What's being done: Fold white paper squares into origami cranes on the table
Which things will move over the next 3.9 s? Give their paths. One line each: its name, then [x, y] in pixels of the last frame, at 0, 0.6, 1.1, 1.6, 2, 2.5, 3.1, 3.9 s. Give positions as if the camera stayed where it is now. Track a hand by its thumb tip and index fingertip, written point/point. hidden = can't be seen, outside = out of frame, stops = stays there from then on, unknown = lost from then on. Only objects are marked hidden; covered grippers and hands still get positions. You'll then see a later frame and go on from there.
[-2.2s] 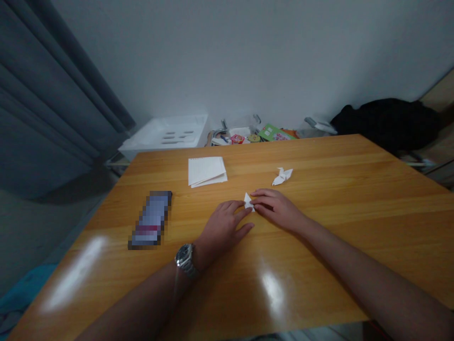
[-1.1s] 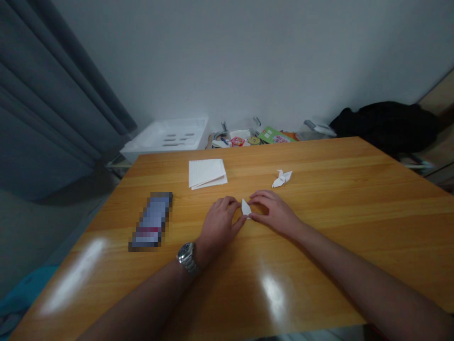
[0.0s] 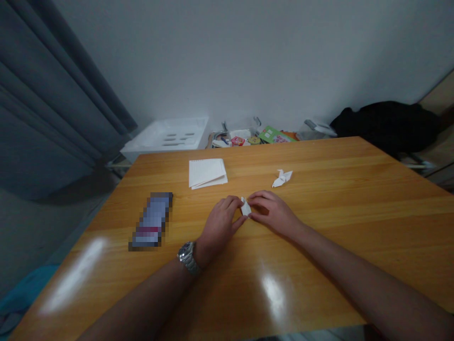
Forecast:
right hand: [250, 213]/[246, 205] [251, 214]/[250, 209] [251, 210]/[250, 210] [251, 210]/[250, 211] [251, 211]/[249, 212] [251, 211]/[250, 212] [253, 217]/[250, 214] [256, 218]/[248, 218]

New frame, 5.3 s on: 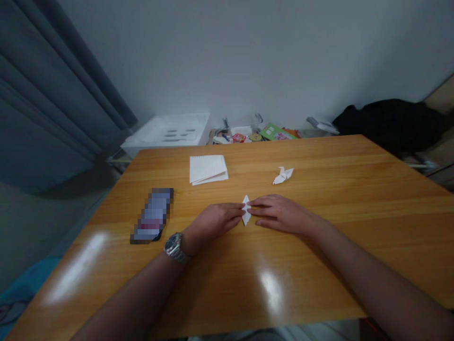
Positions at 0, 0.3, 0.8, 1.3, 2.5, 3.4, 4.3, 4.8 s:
left hand: [241, 219]/[250, 214] [242, 221]/[250, 215] [242, 225]/[248, 214] [242, 222]/[246, 206] [245, 220]/[246, 205] [246, 216]/[244, 209] [244, 212]/[243, 209] [244, 209]/[241, 210]
right hand: [259, 224]/[247, 213] [258, 222]/[247, 213] [257, 222]/[247, 213] [257, 217]/[247, 205] [256, 220]/[248, 204] [259, 225]/[250, 210] [255, 209]/[251, 210] [256, 206]/[252, 209]

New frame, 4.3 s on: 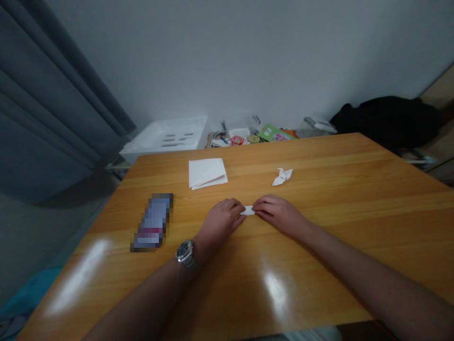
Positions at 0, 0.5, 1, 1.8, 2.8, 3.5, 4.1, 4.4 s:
partly folded white origami paper: [248, 210] [250, 210] [248, 201] [252, 208] [253, 211] stops
left hand: [246, 216]/[244, 213] [245, 213]/[242, 214] [240, 205]/[241, 205] [246, 213]/[246, 208] [249, 220]/[254, 214] [246, 213]/[247, 202] [247, 215]/[248, 208] [248, 216]/[249, 208]
right hand: [256, 212]/[252, 213] [257, 209]/[253, 212] [258, 204]/[258, 194] [257, 207]/[254, 202] [255, 211]/[255, 206] [255, 211]/[253, 204] [256, 212]/[254, 204] [256, 214]/[256, 208]

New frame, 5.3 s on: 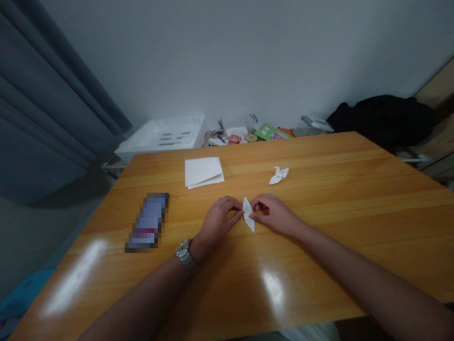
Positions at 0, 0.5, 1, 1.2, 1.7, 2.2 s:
left hand: [243, 212]/[243, 211] [243, 213]/[243, 213] [247, 220]/[247, 213] [247, 219]/[246, 215] [247, 220]/[246, 218] [246, 222]/[248, 220]
right hand: [252, 215]/[253, 211] [252, 213]/[254, 214] [252, 212]/[254, 213] [251, 213]/[253, 213] [252, 218]/[250, 217] [254, 219]/[250, 220]

